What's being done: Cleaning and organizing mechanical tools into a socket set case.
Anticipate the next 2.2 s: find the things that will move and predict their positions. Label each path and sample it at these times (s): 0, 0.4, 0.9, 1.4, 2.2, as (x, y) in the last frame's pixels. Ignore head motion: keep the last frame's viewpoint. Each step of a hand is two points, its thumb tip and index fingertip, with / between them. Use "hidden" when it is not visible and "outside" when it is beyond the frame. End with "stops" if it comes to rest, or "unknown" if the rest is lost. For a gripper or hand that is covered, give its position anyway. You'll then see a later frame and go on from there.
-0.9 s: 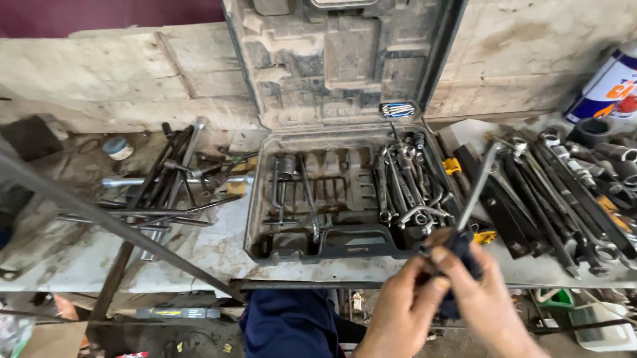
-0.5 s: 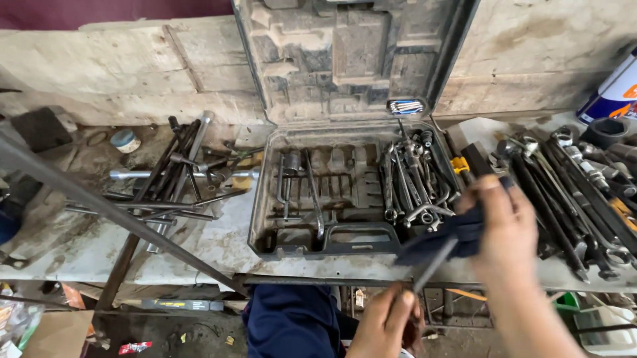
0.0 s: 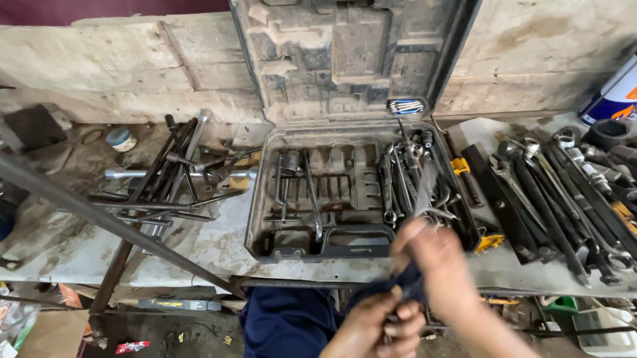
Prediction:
long metal socket wrench: (413, 239) (401, 220) (397, 218) (368, 179) (384, 182)
dark blue cleaning rag: (398, 286) (394, 265) (411, 280) (467, 313) (478, 313)
left hand: (400, 293)/(399, 325) (381, 267)/(386, 276) (385, 245)/(376, 248) (390, 198)/(372, 196) (406, 209)/(380, 210)
right hand: (428, 215)/(416, 236) (391, 238)/(391, 243) (412, 245)/(415, 246) (457, 280)/(449, 283) (469, 282)/(467, 278)

